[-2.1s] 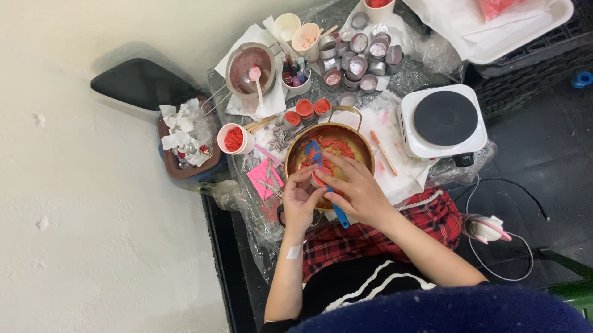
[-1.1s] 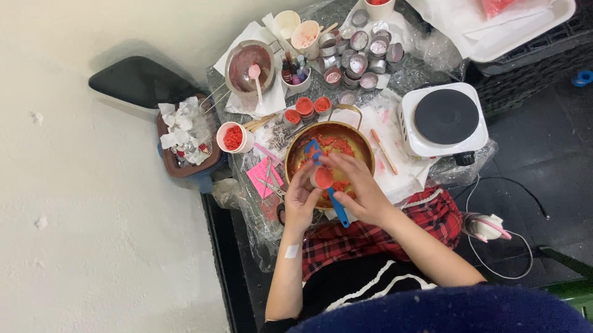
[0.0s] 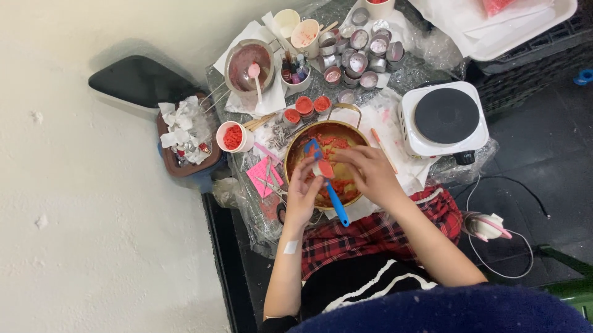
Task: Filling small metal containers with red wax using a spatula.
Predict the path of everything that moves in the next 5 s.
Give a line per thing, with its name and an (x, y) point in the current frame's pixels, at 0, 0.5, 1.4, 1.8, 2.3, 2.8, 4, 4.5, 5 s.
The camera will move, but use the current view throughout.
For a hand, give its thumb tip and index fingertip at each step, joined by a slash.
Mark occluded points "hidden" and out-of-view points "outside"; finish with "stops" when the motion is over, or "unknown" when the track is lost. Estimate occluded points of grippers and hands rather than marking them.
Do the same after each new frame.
small metal tin of red wax: (323, 169) (318, 173) (317, 173) (316, 172) (316, 172) (319, 172) (315, 171) (318, 175) (311, 120)
wooden craft stick: (383, 150) (383, 150) (382, 153) (344, 166) (345, 175) (348, 180) (336, 174) (339, 176) (363, 165)
left hand: (319, 177)/(312, 157) (321, 185)/(310, 168) (322, 184)/(305, 164) (311, 179)/(310, 161) (316, 181)/(311, 162) (321, 184)/(313, 168) (316, 183)/(307, 163) (321, 188)/(310, 171) (318, 128)/(305, 103)
right hand: (347, 165)/(337, 154) (342, 170)/(340, 162) (385, 160)/(386, 149) (354, 169)/(347, 161) (355, 177)/(348, 170) (353, 184)/(347, 180) (351, 184)/(335, 172) (358, 185)/(340, 173) (370, 173)/(359, 162)

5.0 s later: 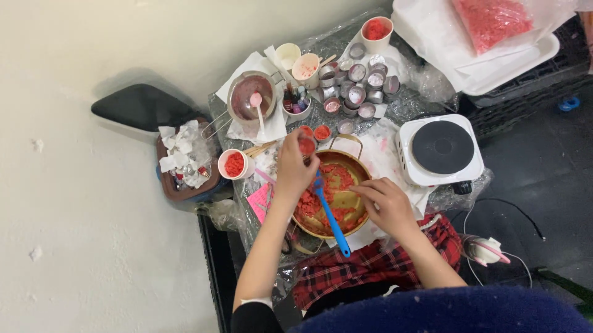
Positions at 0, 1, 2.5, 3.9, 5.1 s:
small metal tin of red wax: (306, 146) hidden (315, 134) stops
small metal tin: (346, 128) (346, 121) (289, 216) (294, 221) (291, 222)
blue spatula: (327, 213) (327, 213) (322, 204) (348, 147) (351, 193)
wooden craft stick: (357, 190) (381, 173) (369, 171) stops
left hand: (313, 153)/(300, 129) (349, 135)/(347, 116) (304, 213)/(288, 201) (311, 215)/(293, 202) (308, 216)/(289, 203)
right hand: (364, 198)/(353, 187) (387, 186)/(390, 169) (339, 234)/(322, 227) (363, 141)/(361, 137) (365, 190)/(355, 187)

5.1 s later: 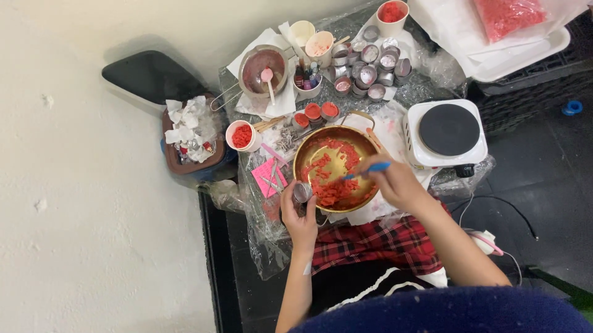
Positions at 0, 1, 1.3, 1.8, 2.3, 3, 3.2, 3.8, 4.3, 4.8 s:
small metal tin: (302, 192) (303, 188) (304, 187) (302, 188) (300, 192) (325, 173) (324, 179) (305, 179) stops
blue spatula: (358, 175) (405, 170) (385, 190) (373, 198) (364, 189) (370, 200) (382, 178) (352, 180) stops
left hand: (314, 195)/(296, 181) (314, 189)/(297, 176) (315, 189)/(296, 177) (312, 191)/(294, 177) (309, 197)/(294, 182) (348, 188)/(319, 161) (335, 188)/(310, 164) (315, 189)/(297, 171) (311, 192)/(292, 176) (314, 192)/(299, 177)
right hand: (373, 171)/(364, 168) (430, 160)/(426, 158) (405, 180)/(403, 180) (392, 194)/(388, 196) (396, 188)/(390, 189) (385, 223)/(386, 215) (404, 193)/(405, 187) (332, 184)/(325, 168) (322, 166)/(314, 154) (317, 173)/(317, 161)

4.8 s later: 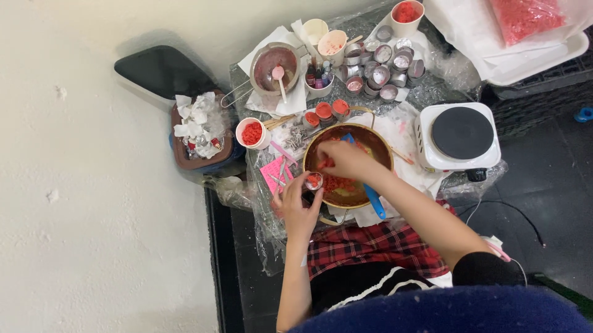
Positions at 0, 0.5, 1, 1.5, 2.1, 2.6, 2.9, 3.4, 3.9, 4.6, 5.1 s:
small metal tin: (314, 180) (329, 175) (338, 177) (337, 177) (340, 182) (344, 180) (343, 181) (337, 181) (341, 179) stops
left hand: (322, 190)/(307, 174) (333, 188)/(317, 163) (342, 187)/(331, 168) (338, 188)/(333, 176) (341, 193)/(327, 173) (343, 194)/(329, 172) (342, 192)/(331, 174) (337, 193)/(327, 173) (343, 192)/(330, 169) (340, 189)/(329, 173) (341, 193)/(334, 176)
right hand: (324, 171)/(325, 160) (332, 183)/(327, 164) (348, 179)/(342, 162) (345, 182)/(341, 173) (343, 182)/(338, 166) (338, 199)/(333, 169) (338, 189)/(333, 167) (344, 191)/(333, 169) (342, 185)/(336, 169) (342, 177)/(337, 168) (341, 184)/(336, 172)

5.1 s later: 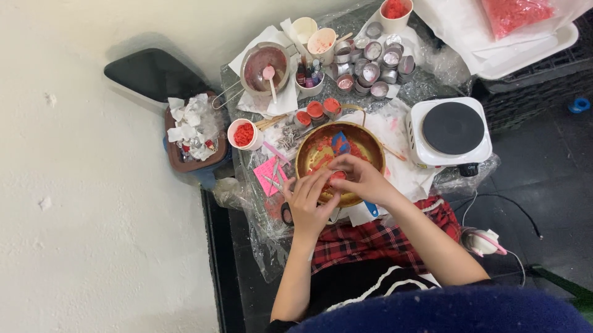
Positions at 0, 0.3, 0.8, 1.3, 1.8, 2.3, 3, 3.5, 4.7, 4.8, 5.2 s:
small metal tin: (337, 178) (335, 181) (331, 179) (325, 170) (305, 117) (303, 115) stops
small metal tin: hidden hidden hidden hidden hidden hidden (353, 82) (309, 162) (311, 167) (309, 166) (305, 165)
blue spatula: (354, 174) (354, 174) (354, 174) (354, 174) (354, 174) (354, 174) (370, 174) (383, 119) (336, 126) (344, 133) (380, 129)
left hand: (336, 190)/(328, 172) (336, 192)/(326, 175) (335, 188)/(324, 172) (327, 180)/(321, 163) (310, 128)/(300, 110) (330, 112)/(330, 94) (359, 96)/(356, 82) (314, 165)/(311, 158) (318, 172)/(313, 167) (317, 172)/(312, 165) (315, 171)/(309, 162)
right hand: (335, 180)/(331, 169) (337, 185)/(332, 166) (346, 170)/(344, 163) (341, 177)/(344, 171) (345, 183)/(349, 177) (375, 195)/(358, 188) (374, 201)/(371, 191) (380, 121)/(396, 113) (336, 122)/(342, 108) (347, 126)/(352, 113) (382, 121)/(393, 115)

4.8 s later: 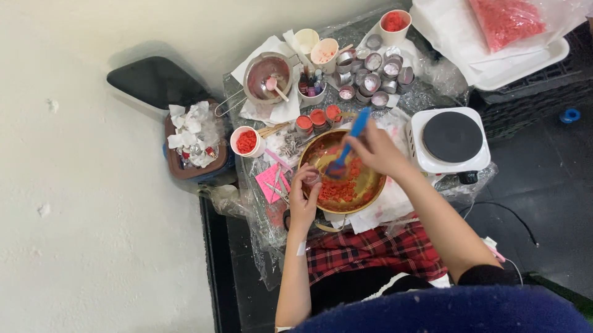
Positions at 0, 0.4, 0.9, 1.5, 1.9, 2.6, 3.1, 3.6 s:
small metal tin: (311, 177) (308, 176) (309, 174) (308, 177) (307, 179) (315, 183) (328, 183) (332, 183)
blue spatula: (348, 145) (384, 141) (368, 164) (363, 146) (362, 161) stops
left hand: (320, 183)/(314, 175) (317, 181)/(311, 173) (317, 180)/(310, 171) (315, 182)/(309, 172) (315, 182)/(309, 174) (325, 189)/(308, 168) (340, 193)/(327, 166) (337, 193)/(329, 174)
right hand: (351, 138)/(355, 125) (385, 133)/(395, 128) (367, 162)/(381, 147) (372, 149)/(377, 142) (345, 195)/(336, 176) (343, 185)/(338, 177) (336, 189)/(324, 175) (335, 182)/(338, 172)

